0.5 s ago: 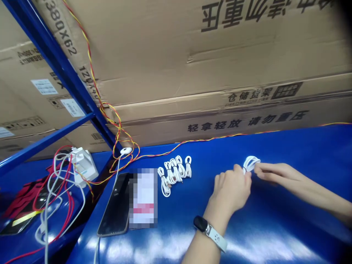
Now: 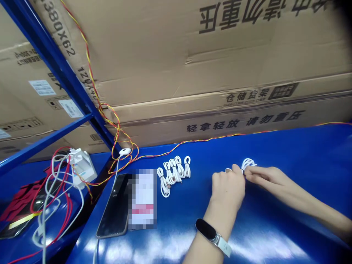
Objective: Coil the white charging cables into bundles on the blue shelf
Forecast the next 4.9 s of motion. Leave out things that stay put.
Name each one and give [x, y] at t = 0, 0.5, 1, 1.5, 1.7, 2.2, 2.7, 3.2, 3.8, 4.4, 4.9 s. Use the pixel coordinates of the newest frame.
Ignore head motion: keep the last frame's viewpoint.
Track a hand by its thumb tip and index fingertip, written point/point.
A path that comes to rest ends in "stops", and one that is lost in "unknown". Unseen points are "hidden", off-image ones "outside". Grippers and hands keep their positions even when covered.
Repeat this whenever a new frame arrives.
white charging cable: [247, 166] [244, 169] [248, 178] [258, 181] [259, 180] [256, 175] [255, 171] [253, 171] [253, 172] [231, 163] [201, 159]
left hand: [235, 175]/[235, 174] [238, 177]/[235, 177] [249, 181]/[242, 180] [249, 178]/[245, 175] [254, 179]/[247, 174] [252, 178]/[246, 172] [250, 174]/[244, 172] [248, 174]/[242, 173] [240, 173]/[239, 173] [227, 169]/[224, 170] [197, 163]/[195, 162]
right hand: [245, 176]/[254, 185] [245, 181]/[244, 181] [251, 178]/[252, 180] [249, 173]/[250, 173] [249, 171]/[250, 173] [251, 167]/[258, 177] [252, 165]/[246, 164] [251, 167]/[248, 172] [250, 167]/[253, 175] [248, 165]/[243, 160] [247, 168]/[242, 163]

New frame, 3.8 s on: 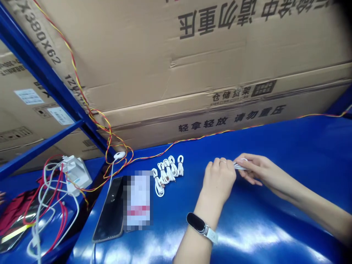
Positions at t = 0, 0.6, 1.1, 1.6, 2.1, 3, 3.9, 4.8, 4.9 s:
white charging cable: [238, 166] [220, 159] [193, 157] [190, 161] [188, 164] stops
left hand: [228, 167]/[228, 168] [217, 165]/[215, 166] [190, 161]/[188, 160] [199, 159]/[194, 151] [232, 175]/[225, 160] [240, 178]/[241, 162] [239, 178]/[241, 165] [237, 177]/[240, 166] [236, 177]/[240, 166]
right hand: [236, 161]/[240, 168] [235, 160]/[231, 155] [234, 162]/[230, 158] [233, 162]/[229, 160] [228, 170]/[219, 161] stops

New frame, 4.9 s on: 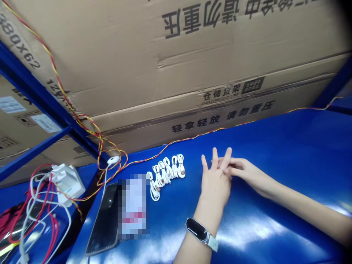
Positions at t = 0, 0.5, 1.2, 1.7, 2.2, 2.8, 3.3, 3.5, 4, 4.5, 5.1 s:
left hand: [230, 175]/[234, 164] [234, 177]/[234, 160] [231, 177]/[235, 162] [230, 176]/[235, 161] [230, 176]/[235, 160] [205, 165]/[200, 157] [178, 158]/[173, 152] [171, 157]/[165, 153] [170, 160]/[164, 157] [149, 172]/[153, 163] [147, 169]/[150, 162]
right hand: [222, 169]/[212, 163] [223, 167]/[213, 162] [222, 168]/[212, 162] [221, 169]/[213, 163] [220, 168]/[213, 163] [224, 157]/[220, 158] [222, 163]/[219, 162] [219, 168]/[216, 167] [220, 170]/[215, 168] [220, 171]/[216, 169] [222, 178]/[218, 177]

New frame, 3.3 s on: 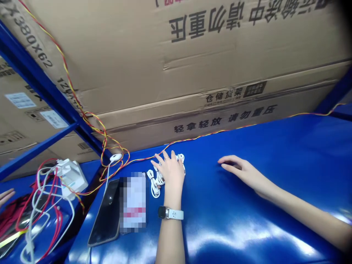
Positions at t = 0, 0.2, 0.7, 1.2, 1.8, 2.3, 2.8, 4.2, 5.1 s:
white charging cable: [181, 162] [181, 162] [181, 162] [181, 162] [181, 162] [183, 161] [212, 156] [207, 160] [203, 155]
white charging cable: [154, 185] [154, 185] [154, 183] hidden hidden [153, 178] stops
left hand: [179, 157]/[174, 151] [172, 156]/[167, 152] [171, 159]/[165, 156] [150, 169]/[154, 162] [148, 167]/[151, 160] [187, 166]/[179, 163] [212, 159]/[210, 160] [217, 159]/[207, 161] [208, 159]/[202, 165]
right hand: [222, 163]/[219, 163] [219, 169]/[216, 167] [219, 171]/[215, 168] [220, 171]/[216, 170] [221, 178]/[217, 177] [220, 185]/[215, 182] [211, 159]/[206, 160] [227, 156]/[223, 157] [227, 155]/[226, 160]

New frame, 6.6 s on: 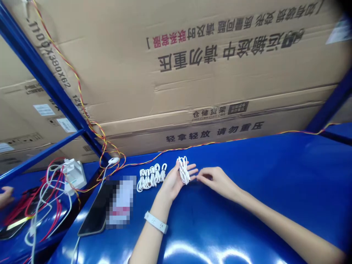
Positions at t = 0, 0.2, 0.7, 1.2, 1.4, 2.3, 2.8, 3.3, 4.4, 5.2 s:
white charging cable: [184, 170] [190, 172] [198, 177] [199, 175] [215, 163] [232, 162] [239, 160] stops
white charging cable: [163, 172] [163, 172] [163, 172] [163, 172] [163, 172] [163, 172] [163, 172] [165, 173] [199, 172] [200, 175]
left hand: [179, 160]/[189, 161] [185, 161]/[194, 161] [193, 167]/[193, 160] [183, 168]/[179, 158] [174, 166]/[167, 155] [153, 161]/[146, 150] [175, 171]/[175, 156] [164, 167]/[162, 169] [207, 182]/[198, 169] [210, 180]/[205, 167]
right hand: [197, 176]/[198, 183] [197, 174]/[196, 178] [202, 171]/[205, 178] [222, 167]/[231, 178] [255, 152]/[269, 161] [317, 156]/[313, 160] unknown

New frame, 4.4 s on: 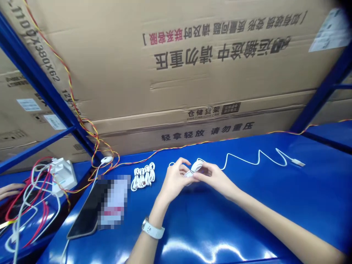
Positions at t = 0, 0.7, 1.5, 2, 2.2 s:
white charging cable: [194, 169] [195, 171] [182, 166] [175, 164] [173, 163]
left hand: [201, 179]/[193, 167] [204, 177]/[199, 164] [188, 165]/[186, 163] [182, 161]/[179, 163] [180, 159]/[177, 162]
right hand: [192, 174]/[192, 171] [197, 173]/[197, 174] [202, 166]/[205, 169] [201, 168]/[204, 170] [197, 171]/[201, 175]

